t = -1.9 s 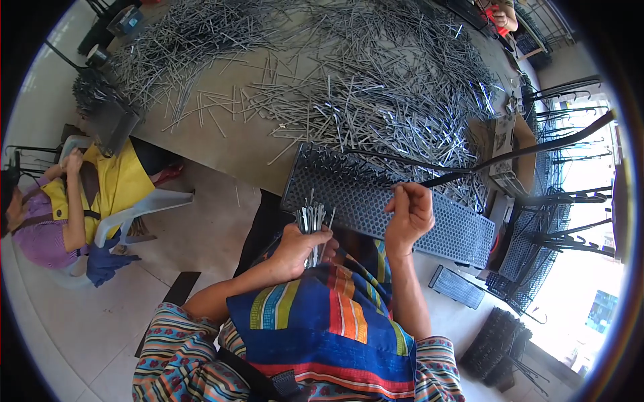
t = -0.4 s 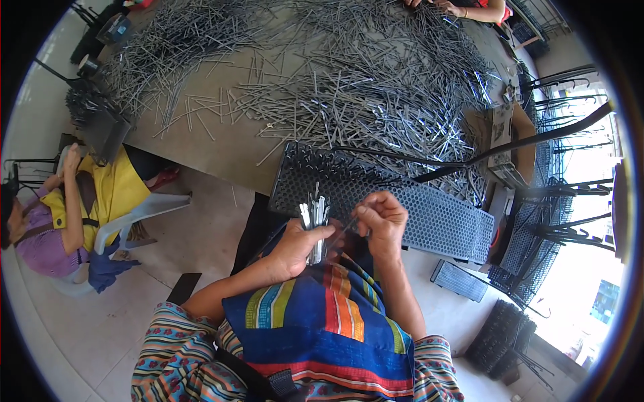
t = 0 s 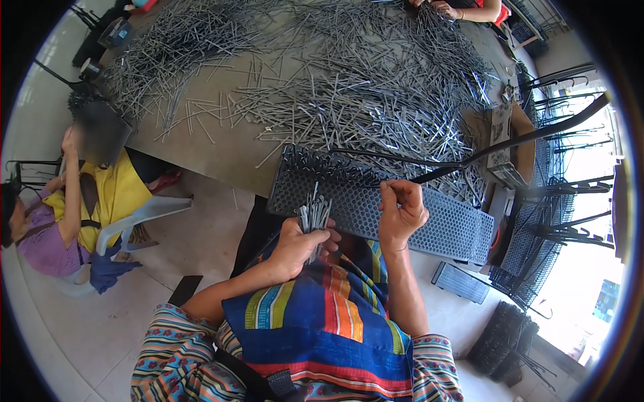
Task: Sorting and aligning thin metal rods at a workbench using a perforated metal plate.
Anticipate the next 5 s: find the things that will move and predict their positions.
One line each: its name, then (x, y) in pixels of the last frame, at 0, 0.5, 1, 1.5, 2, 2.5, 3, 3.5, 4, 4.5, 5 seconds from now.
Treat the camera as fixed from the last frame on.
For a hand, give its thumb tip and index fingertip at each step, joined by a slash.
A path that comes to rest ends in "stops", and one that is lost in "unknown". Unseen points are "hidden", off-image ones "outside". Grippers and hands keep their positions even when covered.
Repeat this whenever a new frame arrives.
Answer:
bundle of thin metal rods: (315, 221) (315, 221) (312, 221) (313, 221) (311, 221) (312, 221) (307, 224) (307, 226) (303, 231) (301, 242) (288, 232)
thin metal rod: hidden hidden (331, 220) (332, 219) (331, 218) (333, 218) (353, 208) (374, 189) (366, 190) hidden hidden
left hand: (328, 232)/(333, 223) (327, 234)/(330, 226) (330, 233)/(330, 231) (329, 231)/(330, 229) (329, 230)/(329, 228) (329, 230)/(330, 227) (322, 230)/(328, 225) (320, 233)/(323, 231) (315, 240)/(320, 234) (313, 261)/(318, 251) (304, 246)/(305, 239)
right hand: (387, 183)/(393, 186) (379, 179)/(383, 183) (370, 198)/(375, 203) (362, 184)/(368, 186) (365, 182)/(372, 185) (357, 193)/(361, 187) (384, 199)/(386, 196) (382, 191)/(384, 191) (370, 193)/(372, 193) (372, 193)/(375, 195) (362, 186)/(364, 185)

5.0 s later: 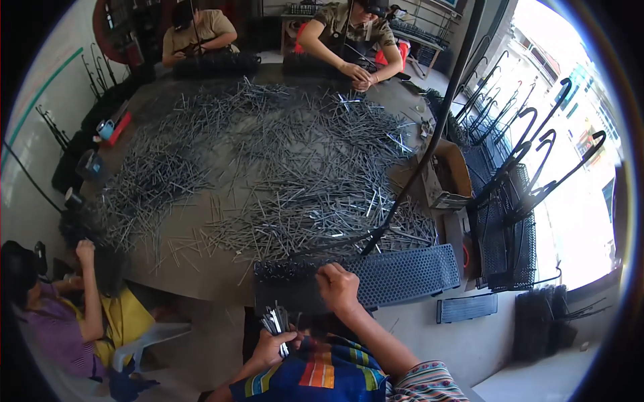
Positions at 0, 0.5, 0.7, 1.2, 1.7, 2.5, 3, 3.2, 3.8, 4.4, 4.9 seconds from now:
bundle of thin metal rods: (277, 327) (278, 324) (274, 323) (272, 317) (247, 323) (250, 318) (250, 318) (255, 317) (258, 317) (253, 320) (256, 322)
left hand: (293, 334)/(293, 328) (291, 331)/(290, 326) (289, 327)/(289, 322) (286, 321)/(288, 317) (261, 321)/(262, 320) (263, 319)/(264, 316) (262, 319)/(265, 313) (266, 322)/(269, 314) (269, 318)/(272, 316) stops
right hand: (320, 274)/(321, 273) (348, 274)/(352, 264) (351, 267)/(353, 259) (289, 308)/(283, 300) (291, 292)/(290, 289) (267, 283)/(260, 277) (285, 286)/(284, 284) (283, 272)/(282, 270) (271, 282)/(263, 276) (270, 286)/(264, 283) (270, 294)/(262, 288)

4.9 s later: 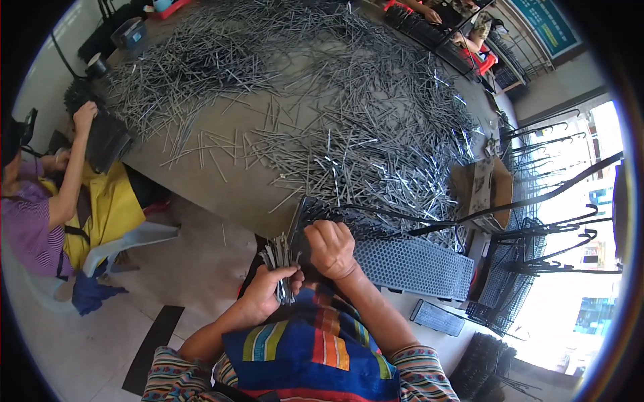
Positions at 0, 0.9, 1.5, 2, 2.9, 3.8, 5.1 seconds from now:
bundle of thin metal rods: (280, 264) (286, 263) (285, 263) (286, 266) (289, 267) stops
thin metal rod: hidden hidden (314, 259) (328, 261) (330, 258) hidden hidden
left hand: (293, 269)/(298, 268) (298, 267)/(303, 266) (298, 267)/(302, 263) (301, 273)/(306, 271) (301, 271)/(304, 267) (304, 278)/(307, 275) (309, 278)/(312, 270)
right hand: (314, 240)/(309, 230) (315, 254)/(312, 246) (323, 250)/(324, 241) (336, 248)/(337, 244) (338, 242)/(343, 240) (339, 223)/(343, 224) (325, 250)/(326, 245)

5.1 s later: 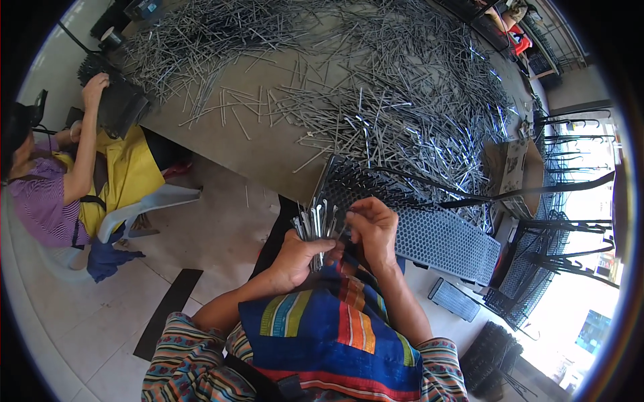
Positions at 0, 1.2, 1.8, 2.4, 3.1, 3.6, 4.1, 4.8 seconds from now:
thin metal rod: (342, 229) (369, 186) hidden hidden hidden hidden hidden hidden
thin metal rod: hidden hidden hidden (338, 217) (376, 188) hidden hidden hidden
thin metal rod: hidden hidden hidden hidden (339, 222) (342, 224) (385, 208) (368, 189)
right hand: (351, 215)/(352, 211) (373, 188)/(376, 188) (360, 212)/(361, 200) (350, 221)/(352, 208) (381, 191)/(384, 189) (360, 206)/(360, 198) (390, 202)/(396, 198) (375, 195)/(375, 188)

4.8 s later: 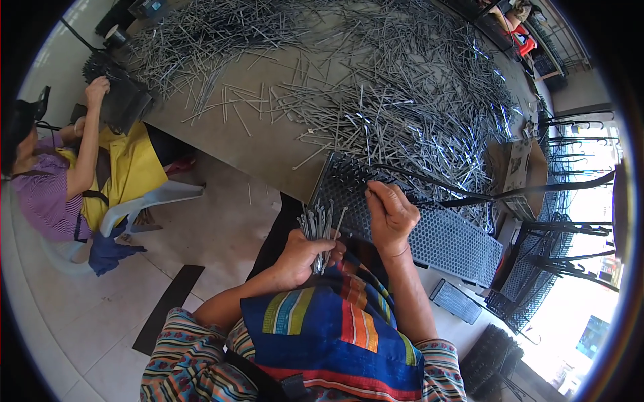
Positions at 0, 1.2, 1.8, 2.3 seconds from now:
thin metal rod: (340, 223) (344, 220) (354, 228) (376, 193)
right hand: (373, 191)/(374, 184) (368, 191)/(366, 184) (362, 218)/(363, 211) (381, 193)/(386, 194)

